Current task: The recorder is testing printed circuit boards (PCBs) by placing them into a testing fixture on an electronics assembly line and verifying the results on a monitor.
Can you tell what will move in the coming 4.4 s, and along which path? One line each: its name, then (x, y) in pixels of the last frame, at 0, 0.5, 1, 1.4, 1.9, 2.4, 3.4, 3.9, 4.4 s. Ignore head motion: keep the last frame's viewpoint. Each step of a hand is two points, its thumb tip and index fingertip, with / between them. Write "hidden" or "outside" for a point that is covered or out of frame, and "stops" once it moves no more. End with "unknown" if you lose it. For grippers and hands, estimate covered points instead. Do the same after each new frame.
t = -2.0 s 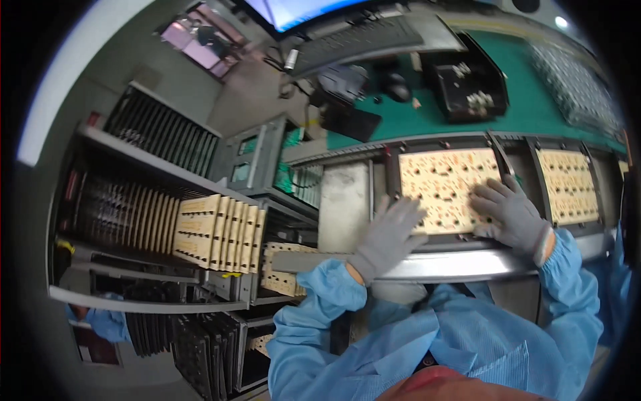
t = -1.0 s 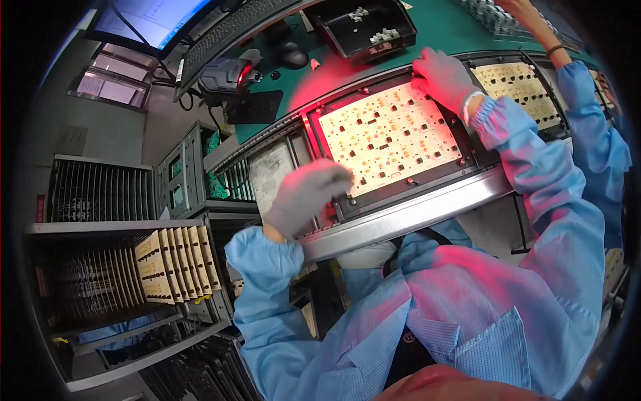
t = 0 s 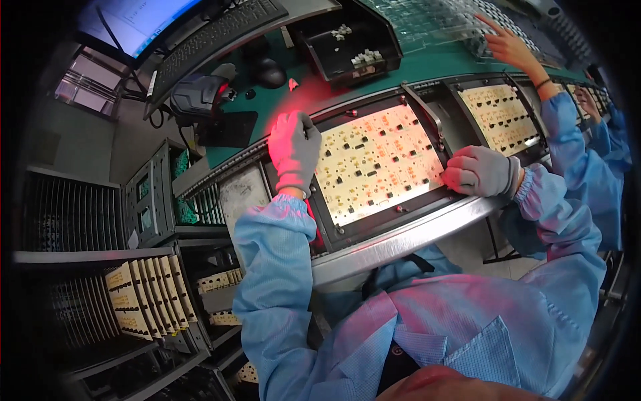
black parts bin: (349, 45) (350, 44) (314, 62) (300, 68) stops
small white connector: hidden hidden hidden hidden hidden (331, 139) (431, 110) (429, 104) (432, 104)
left hand: (308, 127)/(304, 123) (315, 127)/(312, 123) (318, 124)/(309, 128) (340, 133)/(329, 135) (336, 136)/(328, 133) (319, 147)/(338, 132) (358, 203)/(349, 170) (354, 204)/(345, 170) (356, 207)/(349, 175)
right hand: (458, 183)/(446, 177) (372, 36)/(376, 31) (344, 51)/(348, 45) (331, 68)/(328, 67) (317, 68)/(315, 61) (343, 148)/(332, 129) (432, 111)/(432, 104) (435, 107)/(431, 98) (441, 105)/(435, 95)

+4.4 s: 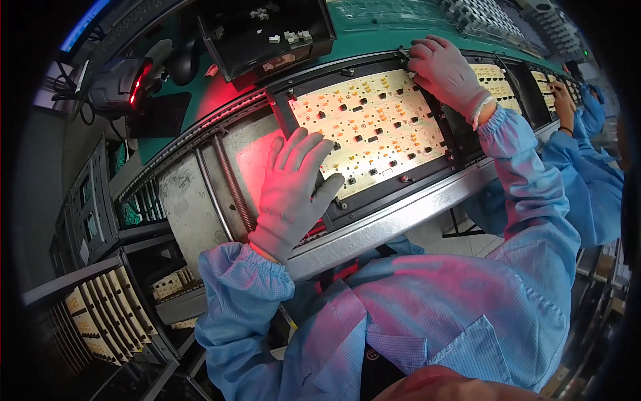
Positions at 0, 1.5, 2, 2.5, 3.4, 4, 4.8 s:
cream circuit board: (369, 130) (372, 129) (376, 129) (375, 126) (417, 107) (481, 105) (481, 105)
black PCB carrier fixture: (369, 134) (372, 133) (377, 133) (376, 131) (410, 118) (479, 109) (479, 109)
left hand: (336, 181)/(329, 145) (339, 187)/(332, 154) (340, 186)/(332, 157) (326, 184)/(319, 156) (301, 207)/(292, 185) outside outside
right hand: (419, 75)/(414, 66) (427, 83)/(417, 70) (429, 80)/(417, 65) (423, 81)/(408, 65) (357, 124)/(345, 107) (368, 117)/(384, 112) outside/(216, 386)

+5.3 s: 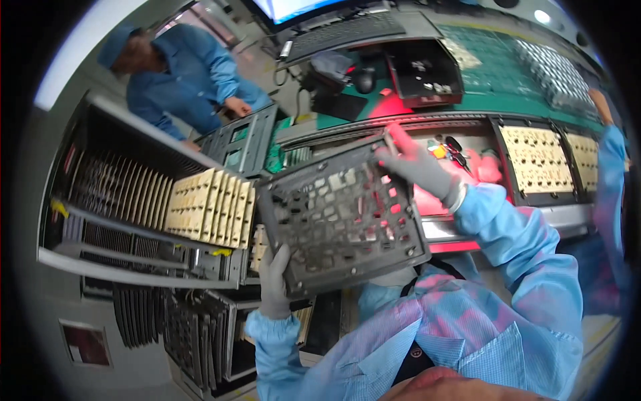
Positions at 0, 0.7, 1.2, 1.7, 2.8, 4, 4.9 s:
black PCB carrier fixture: (343, 218) (399, 175) (407, 167) stops
cream circuit board: (188, 204) (188, 204) (188, 204) (194, 202) (398, 130) (460, 168) (460, 171)
barcode scanner: (332, 68) (332, 68) (332, 68) (332, 68) (332, 68) (332, 68) (345, 62)
left hand: (285, 252)/(291, 240) (347, 178)/(354, 176) (231, 199)/(225, 207) (204, 218)/(198, 223) (336, 193)/(323, 173) (362, 189)/(360, 179) (314, 102)/(313, 102)
right hand: (383, 154)/(389, 127) (443, 132)/(436, 130) (468, 117)/(465, 111) (441, 138)/(436, 113) (438, 131)/(413, 132) (496, 130)/(472, 143) (331, 90)/(300, 80)

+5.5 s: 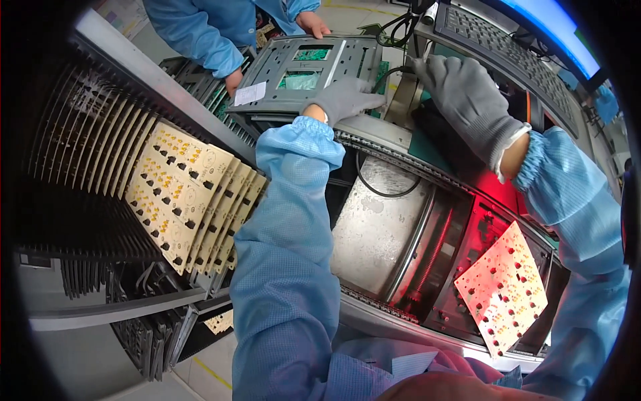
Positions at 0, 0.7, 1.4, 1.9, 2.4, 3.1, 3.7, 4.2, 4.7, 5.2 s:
barcode scanner: (506, 100) (497, 89) (500, 91) (509, 103) (502, 94) (509, 110) (522, 140) (491, 133) (532, 160) (532, 160)
left hand: (387, 98)/(373, 107) (308, 97)/(276, 103) (343, 82)/(319, 65) (364, 169)/(358, 163) (337, 144)/(342, 144) (362, 151)/(356, 151) (380, 167)/(368, 155) (417, 156)/(415, 127) (438, 170)/(438, 138) (467, 309)/(491, 265)
right hand: (450, 86)/(421, 57) (440, 88)/(435, 82) (445, 91)/(433, 80) (465, 115)/(462, 98) (456, 110)/(456, 95) (466, 119)/(476, 106) (506, 126)/(503, 98) (468, 124)/(471, 87) (556, 238)/(573, 200) (536, 264)/(532, 262)

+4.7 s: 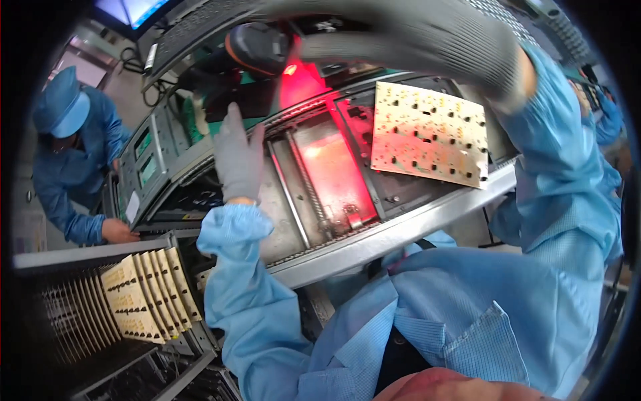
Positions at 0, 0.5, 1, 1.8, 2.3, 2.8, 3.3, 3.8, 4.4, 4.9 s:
black PCB carrier fixture: (411, 150) (411, 150) (417, 130) (415, 140) (415, 140) (414, 138) (424, 132) (422, 136) (471, 125) (499, 118)
cream circuit board: (430, 133) (435, 135) (426, 116) (416, 134) (423, 134) (423, 134) (426, 129) (426, 134) (472, 118) (522, 113)
black PCB carrier fixture: outside outside outside outside outside outside outside outside outside (200, 395)
left hand: (259, 125)/(236, 107) (406, 189)/(380, 137) (382, 178)/(339, 128) (392, 210)/(376, 166) (383, 178)/(365, 146) (349, 96)/(338, 96) (404, 166)/(397, 154) (397, 183)/(394, 183) (232, 367)/(223, 370) outside
right hand: (314, 57)/(297, 16) (433, 92)/(433, 95) (407, 69)/(415, 74) (447, 147)/(443, 97) (441, 121)/(436, 92) (429, 69)/(435, 75) (481, 154)/(500, 154) (485, 140)/(496, 142) (400, 150)/(420, 145) (406, 102)/(423, 97)

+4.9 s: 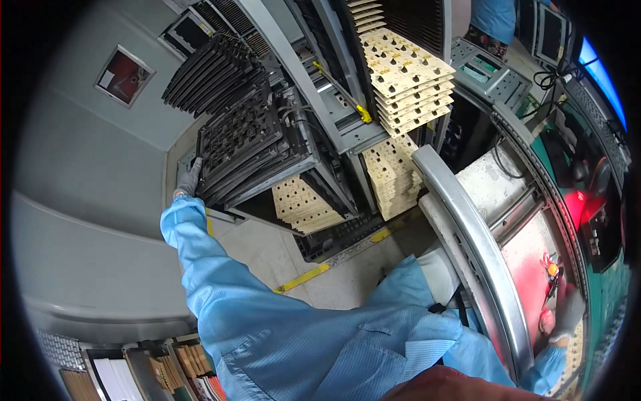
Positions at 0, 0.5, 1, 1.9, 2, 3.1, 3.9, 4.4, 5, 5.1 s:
black PCB carrier fixture: (568, 345) (565, 367) stops
black PCB carrier fixture: (238, 135) (224, 157) (357, 219) (519, 227) (517, 226) (537, 231) (527, 197) (533, 242) (534, 249) (534, 249)
cream circuit board: (403, 60) (403, 60) (403, 60) (403, 60) (403, 60) (447, 91) (543, 241) (568, 256) stops
left hand: (197, 159)/(193, 171) (187, 201)/(193, 189) (280, 234)/(292, 217) (501, 179)/(501, 177) (499, 178)/(499, 174) (453, 125)/(448, 128) (501, 234)/(510, 230) (503, 206)/(501, 188) stops
right hand: (561, 280)/(564, 293) (396, 194)/(398, 182) (398, 178)/(396, 158) (570, 249)/(560, 241) (570, 247)/(559, 239) (521, 262)/(521, 239) (561, 273)/(565, 261) (591, 287)/(586, 273) (594, 279)/(591, 266) (594, 281)/(593, 269)

